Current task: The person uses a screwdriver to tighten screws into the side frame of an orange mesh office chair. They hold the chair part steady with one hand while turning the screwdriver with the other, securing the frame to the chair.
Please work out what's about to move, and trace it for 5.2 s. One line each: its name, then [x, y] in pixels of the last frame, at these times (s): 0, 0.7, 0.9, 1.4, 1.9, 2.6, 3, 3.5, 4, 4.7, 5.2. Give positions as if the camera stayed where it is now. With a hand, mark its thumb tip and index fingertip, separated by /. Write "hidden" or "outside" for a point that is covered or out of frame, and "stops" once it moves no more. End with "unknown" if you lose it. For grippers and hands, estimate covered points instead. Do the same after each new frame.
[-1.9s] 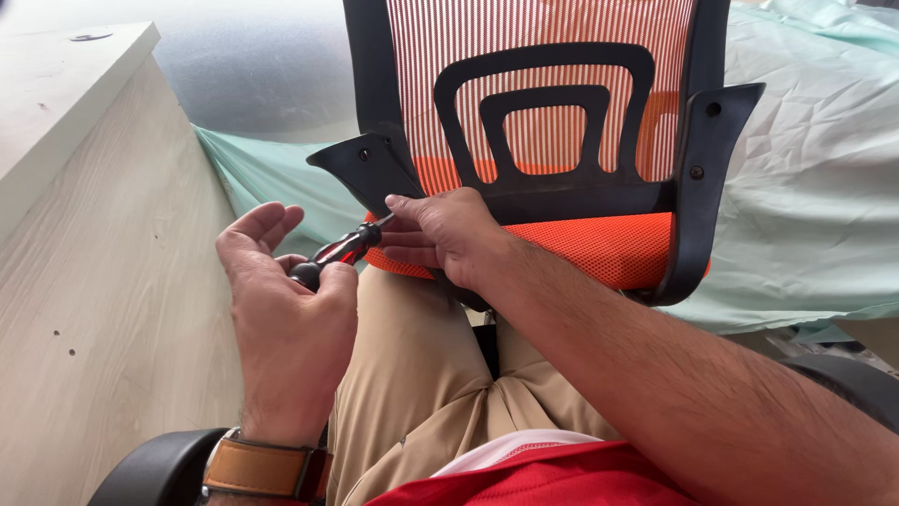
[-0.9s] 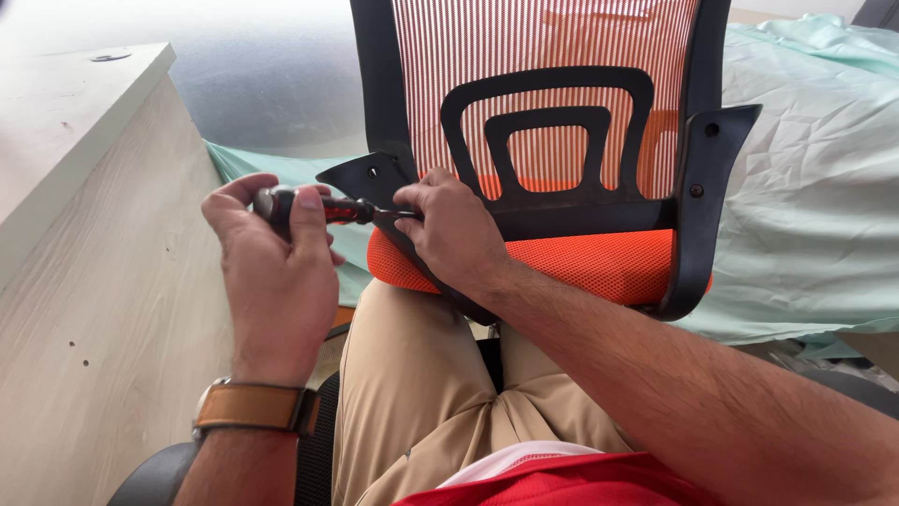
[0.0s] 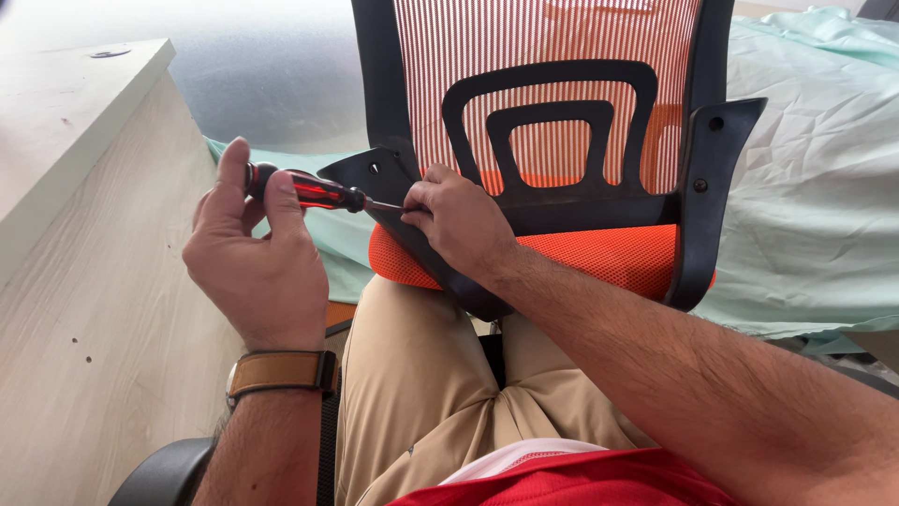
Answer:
red and black screwdriver: [320, 193] [334, 195] [326, 196] [316, 213] [317, 189] [317, 195] [315, 188] [318, 191] [313, 199] [332, 184] [326, 196]
left hand: [279, 174]/[241, 139] [310, 182]/[285, 143] [294, 191]/[246, 142] [270, 209]/[248, 164] [273, 182]/[233, 146] [282, 181]/[243, 157] [282, 175]/[242, 139] [288, 181]/[255, 147] [277, 190]/[248, 150] [300, 169]/[227, 133] [299, 188]/[234, 154]

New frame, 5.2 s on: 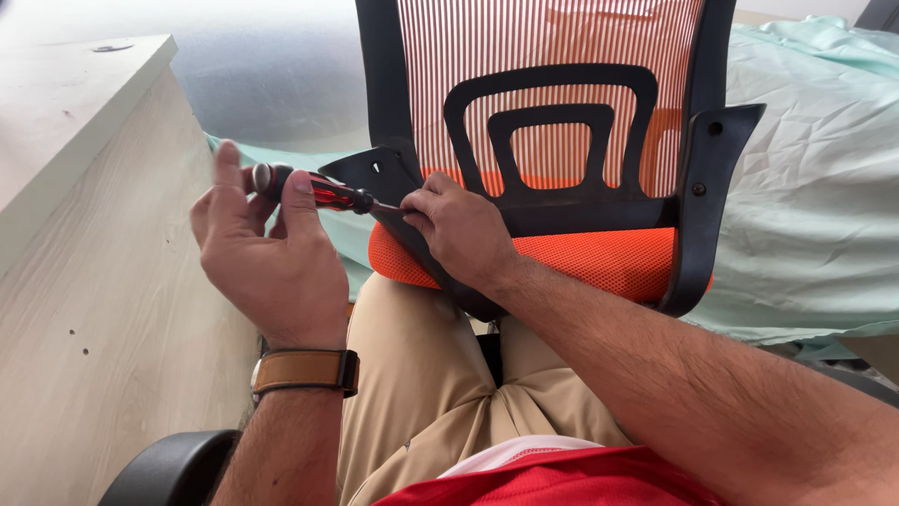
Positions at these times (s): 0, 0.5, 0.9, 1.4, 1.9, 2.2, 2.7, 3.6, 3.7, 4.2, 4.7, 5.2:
red and black screwdriver: [327, 193] [329, 199] [330, 198] [334, 212] [338, 211] [333, 204] [336, 201] [339, 190] [333, 193] [328, 202] [324, 195] [333, 195]
left hand: [300, 184]/[234, 147] [304, 182]/[251, 143] [307, 182]/[272, 156] [304, 200]/[249, 197] [313, 183]/[257, 180] [324, 199]/[237, 192] [322, 164]/[271, 176] [321, 185]/[250, 148] [303, 168]/[261, 161] [301, 184]/[251, 190] [296, 177]/[257, 170] [325, 167]/[268, 158]

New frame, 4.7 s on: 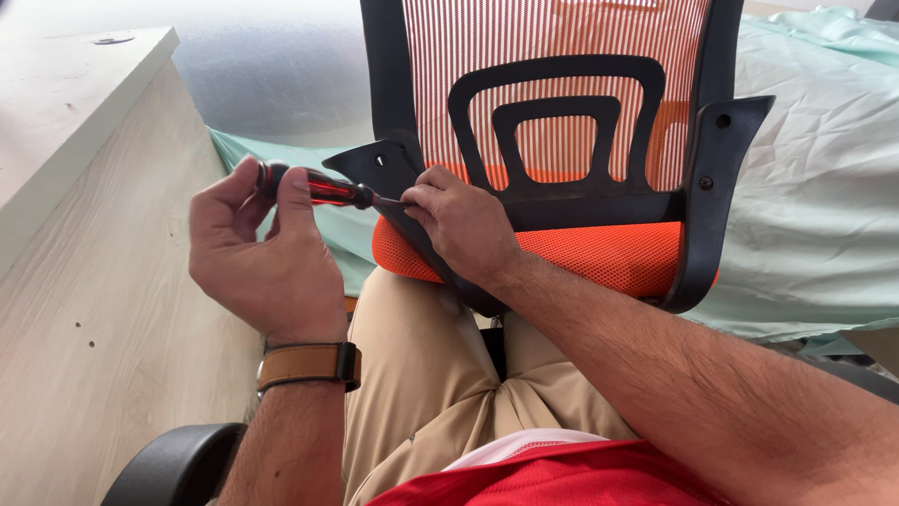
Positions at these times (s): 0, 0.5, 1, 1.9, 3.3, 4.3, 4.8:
red and black screwdriver: [326, 188] [335, 188] [337, 182] [331, 192] [339, 165] [334, 168] [332, 151]
left hand: [297, 170]/[257, 162] [327, 159]/[269, 150] [332, 173]/[269, 140] [306, 181]/[236, 142] [319, 141]/[269, 96] [324, 154]/[258, 126] [324, 149]/[256, 94]

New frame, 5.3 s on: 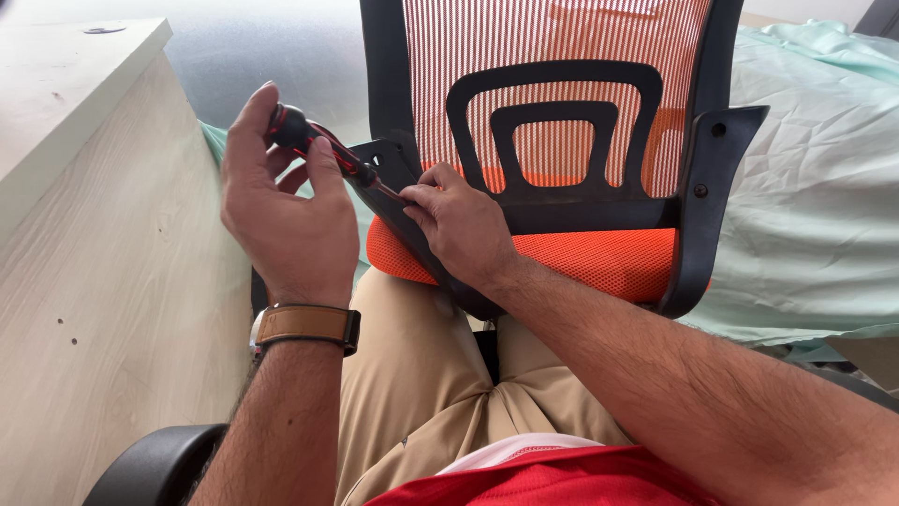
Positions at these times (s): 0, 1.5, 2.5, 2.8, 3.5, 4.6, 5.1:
left hand: [319, 146]/[273, 91] [328, 142]/[268, 69] [326, 153]/[262, 80] [356, 147]/[272, 87] [336, 152]/[254, 81] [324, 165]/[258, 78] [331, 152]/[255, 82]

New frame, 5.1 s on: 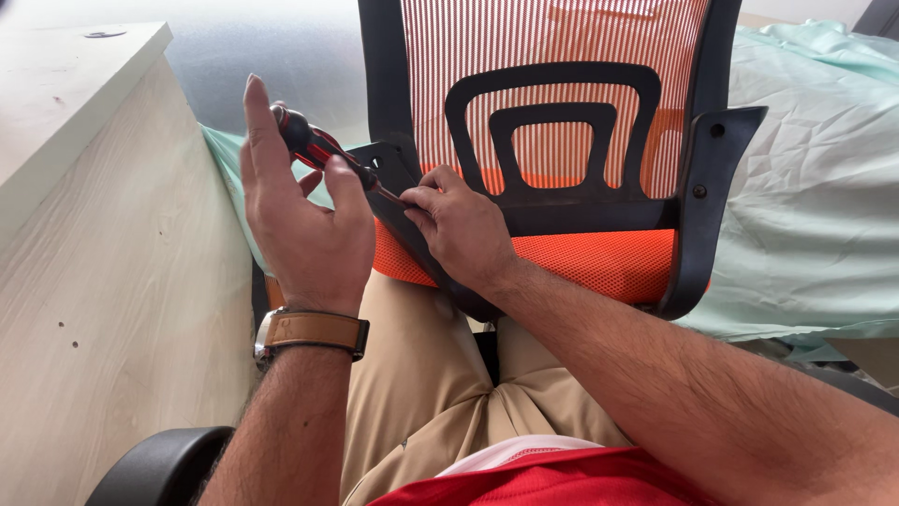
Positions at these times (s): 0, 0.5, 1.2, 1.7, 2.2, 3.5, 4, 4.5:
red and black screwdriver: [333, 155] [331, 158] [330, 163] [289, 141] [282, 134] [283, 183] [287, 195] [284, 172]
left hand: [331, 155]/[254, 86] [326, 158]/[251, 91] [330, 138]/[258, 93] [273, 141]/[204, 80] [270, 124]/[215, 84] [279, 177]/[223, 172] [281, 188]/[220, 195] [266, 168]/[223, 158]
right hand: [407, 214]/[407, 200] [406, 213]/[406, 199] [404, 213]/[405, 199] [388, 188]/[387, 173] [384, 206]/[377, 153] [379, 229]/[361, 156] [379, 230]/[362, 157] [388, 230]/[432, 126]

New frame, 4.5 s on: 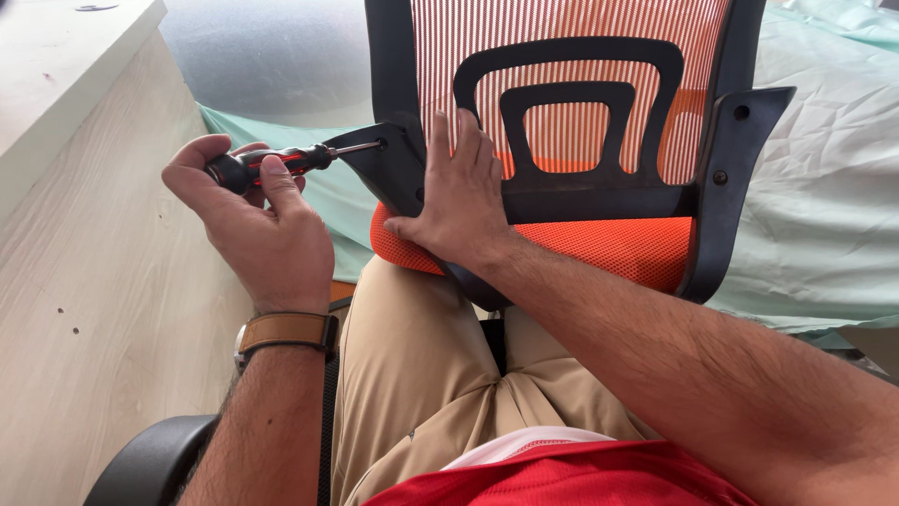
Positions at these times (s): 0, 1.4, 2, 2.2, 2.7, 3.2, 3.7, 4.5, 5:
red and black screwdriver: [291, 162] [298, 145] [316, 138] [315, 138] [331, 132] [380, 122] [377, 121] [468, 141] [466, 137]
orange mesh office chair: [566, 148] [576, 152] [590, 153] stops
left hand: [273, 157]/[229, 147] [275, 138]/[225, 106] [300, 116]/[236, 81] [300, 110]/[236, 79] [320, 114]/[253, 91] [409, 116]/[345, 58] [390, 122]/[321, 83] [489, 156]/[461, 117] [492, 138]/[476, 77]
right hand: [397, 222]/[443, 114] [430, 235]/[453, 156] [401, 229]/[461, 112] [403, 225]/[470, 127] [414, 208]/[475, 138] [408, 203]/[474, 147] [411, 206]/[483, 134] [436, 187]/[472, 148] [430, 182]/[474, 142]

